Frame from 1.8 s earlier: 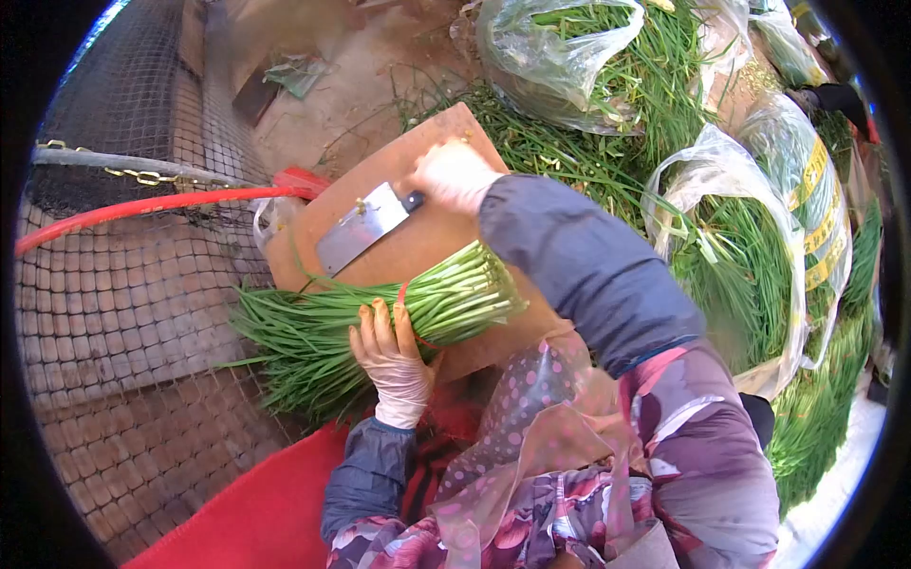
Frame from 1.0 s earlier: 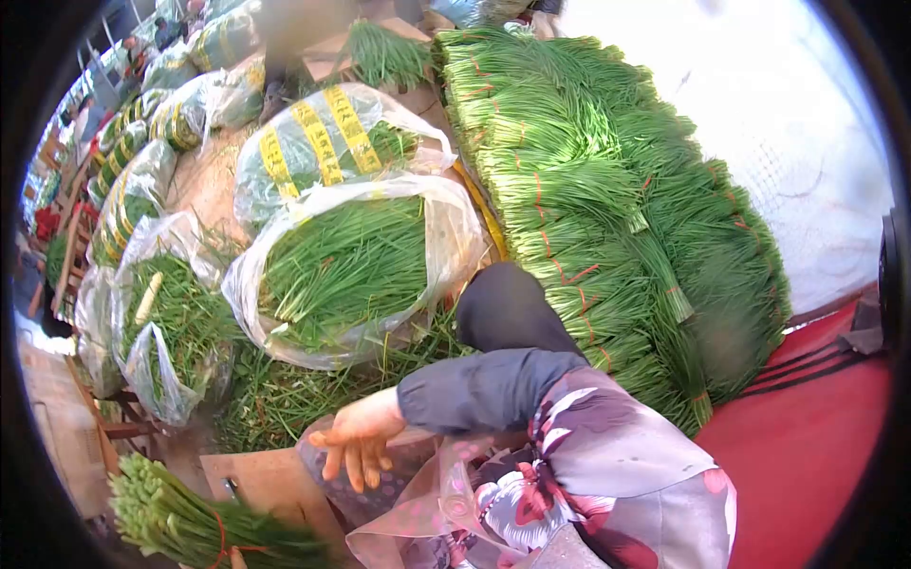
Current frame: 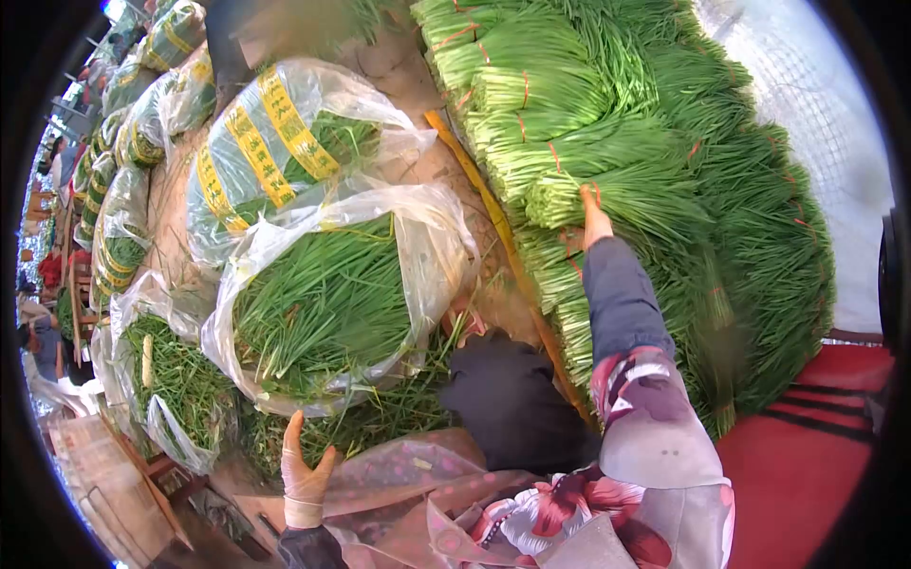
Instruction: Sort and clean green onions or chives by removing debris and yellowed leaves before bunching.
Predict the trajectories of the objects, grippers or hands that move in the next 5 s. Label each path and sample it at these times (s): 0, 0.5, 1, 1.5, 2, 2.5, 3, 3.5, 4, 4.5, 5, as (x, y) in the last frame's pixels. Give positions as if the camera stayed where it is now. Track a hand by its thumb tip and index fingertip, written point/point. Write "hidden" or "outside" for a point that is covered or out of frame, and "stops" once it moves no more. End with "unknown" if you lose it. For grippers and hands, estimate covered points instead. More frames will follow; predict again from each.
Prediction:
chive bundle tied with red band: (605, 199) (610, 198) (602, 208) (584, 202) (584, 202) (584, 202) (584, 202) (584, 202) hidden hidden hidden
left hand: (330, 455)/(299, 416) (347, 445)/(324, 413) (356, 450)/(336, 422) (355, 448)/(338, 422) (510, 257)/(491, 229) (535, 234)/(516, 210) (523, 250)/(508, 227) (358, 445)/(343, 414) outside/(442, 568) (430, 544)/(434, 541) (427, 540)/(431, 536)
right hand: (590, 185)/(576, 199) (590, 195)/(591, 208) (603, 198)/(604, 207) (599, 222)/(601, 238) (660, 174)/(657, 177) (647, 162)/(643, 171) (661, 176)/(660, 178) (669, 136)/(662, 138) (334, 426)/(340, 417) (401, 459)/(393, 449) (384, 463)/(380, 453)

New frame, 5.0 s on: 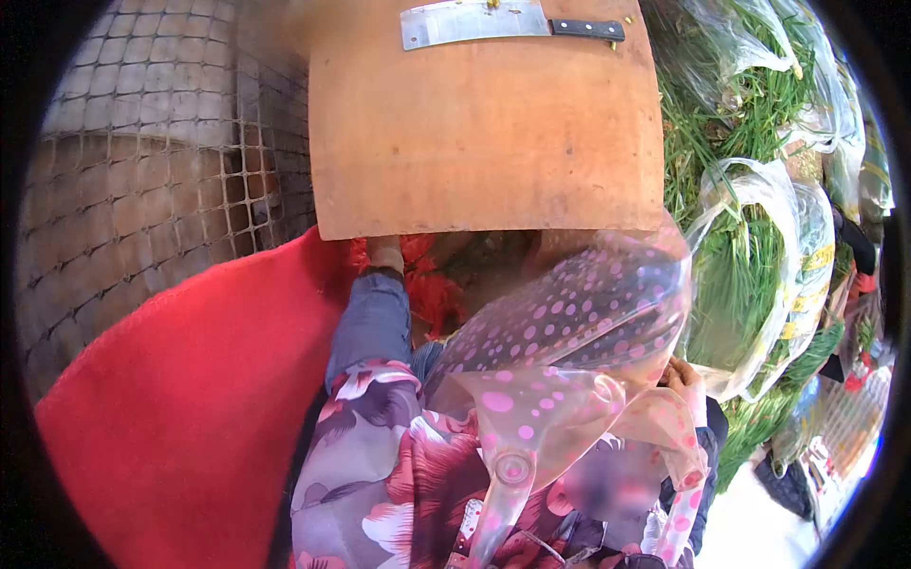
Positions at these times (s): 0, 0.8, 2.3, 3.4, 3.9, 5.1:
loose red tie strip: hidden (512, 264) (559, 99) stops
untied bunch of chives: hidden hidden (747, 240) (814, 389) (701, 439) (735, 430)
left hand: (397, 227)/(400, 232) (522, 202)/(528, 192) (731, 185)/(738, 177) (797, 404)/(809, 365) (731, 406)/(730, 408) (703, 461)/(703, 441)
right hand: (670, 372)/(668, 356) (672, 383)/(674, 366) (742, 242)/(774, 224) (829, 412)/(858, 359) (684, 468)/(677, 445) (711, 451)/(685, 422)

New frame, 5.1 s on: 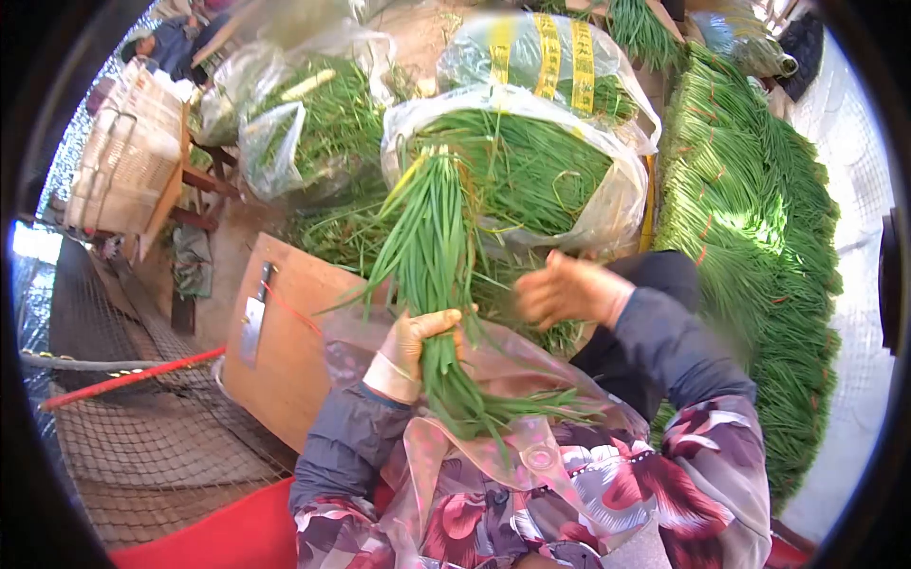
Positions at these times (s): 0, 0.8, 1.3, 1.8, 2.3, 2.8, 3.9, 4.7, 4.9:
untied bunch of chives: (438, 277) (396, 367) (385, 355) (398, 356) (399, 364) (387, 370) (384, 368) (392, 388) (391, 390)
left hand: (452, 326)/(459, 313) (354, 441)/(340, 403) (348, 425)/(340, 383) (353, 436)/(342, 396) (388, 440)/(363, 402) (360, 440)/(337, 406) (354, 438)/(337, 400) (336, 451)/(344, 402) (331, 440)/(346, 397)
right hand: (531, 279)/(498, 308) (558, 166)/(549, 159) (431, 298)/(434, 288) (509, 267)/(500, 263) (459, 309)/(459, 296) (446, 350)/(448, 326) (393, 322)/(392, 313) (476, 247)/(474, 249) (450, 300)/(440, 294)

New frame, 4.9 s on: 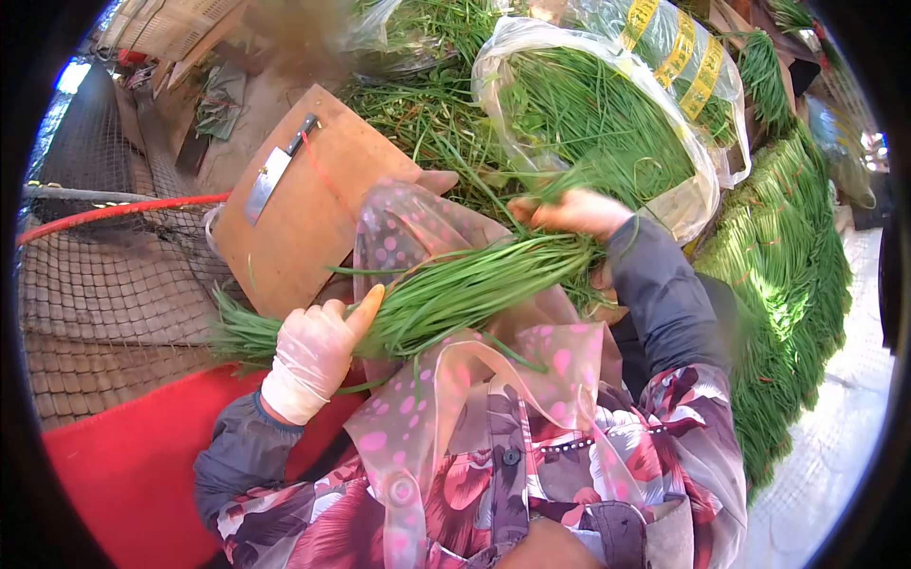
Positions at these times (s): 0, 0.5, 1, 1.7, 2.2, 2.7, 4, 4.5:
untied bunch of chives: (434, 296) (412, 313) (388, 307) (430, 264) (421, 251) (420, 264) (403, 248) (403, 255)
left hand: (336, 333)/(377, 287) (322, 337)/(358, 299) (331, 312)/(367, 274) (371, 350)/(374, 306) (381, 341)/(374, 294) (371, 353)/(370, 306) (371, 333)/(360, 297) (366, 350)/(360, 312)
right hand: (532, 220)/(517, 209) (571, 231)/(577, 221) (439, 260)/(429, 252) (541, 195)/(540, 183) (454, 197)/(459, 205) (593, 208)/(604, 198) (515, 241)/(503, 226) (595, 225)/(595, 212)

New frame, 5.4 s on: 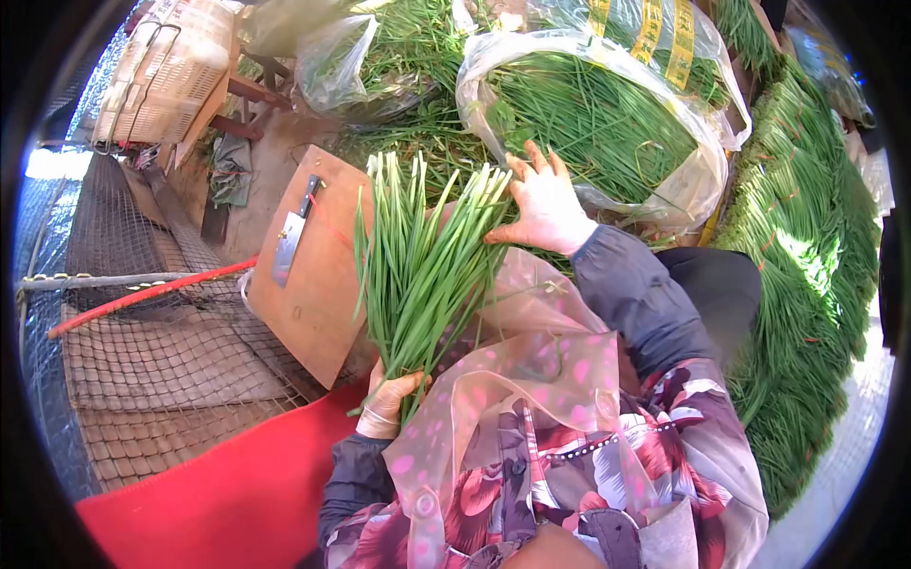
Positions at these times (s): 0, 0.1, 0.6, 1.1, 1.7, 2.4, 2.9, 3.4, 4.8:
untied bunch of chives: (419, 282) (418, 280) (421, 286) (430, 287) (440, 281) (443, 279) (447, 289) (443, 293) (508, 243)
left hand: (424, 373)/(415, 347) (425, 375)/(416, 347) (426, 372)/(414, 344) (431, 370)/(416, 343) (429, 367)/(417, 339) (432, 367)/(417, 335) (423, 372)/(408, 339) (420, 379)/(408, 348) (459, 368)/(458, 300)
right hand: (494, 232)/(509, 178) (475, 240)/(487, 178) (466, 234)/(475, 228) (593, 204)/(598, 185) (504, 181)/(505, 183) (505, 254)/(522, 262) (609, 191)/(615, 185) (573, 161)/(570, 164) (513, 216)/(474, 212)

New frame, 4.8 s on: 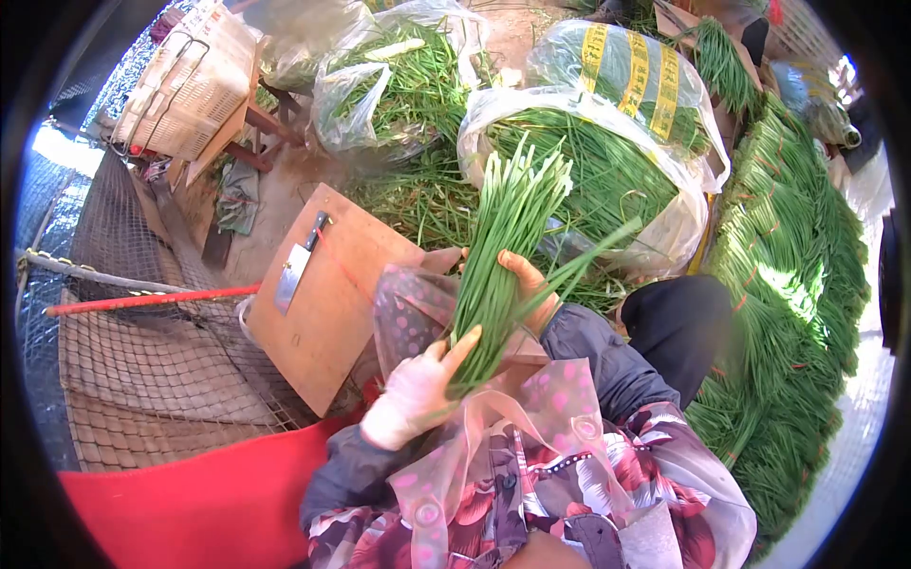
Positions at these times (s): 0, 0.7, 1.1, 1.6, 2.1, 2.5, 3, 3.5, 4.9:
untied bunch of chives: (498, 277) (507, 272) (500, 242) (470, 266) (396, 318) (395, 312) (395, 313) (397, 311) (405, 310)
left hand: (452, 388)/(454, 325) (519, 357)/(530, 318) (515, 333)/(495, 280) (484, 370)/(482, 335) (400, 402)/(394, 370) (412, 388)/(401, 361) (406, 391)/(397, 361) (409, 392)/(403, 363) (401, 389)/(393, 349)
right hand: (503, 254)/(470, 251) (576, 305)/(549, 264) (497, 243)/(481, 234) (516, 216)/(505, 205) (578, 219)/(575, 205) (452, 288)/(469, 257) (460, 235)/(453, 240) (473, 263)/(474, 270) (472, 260)/(466, 253)

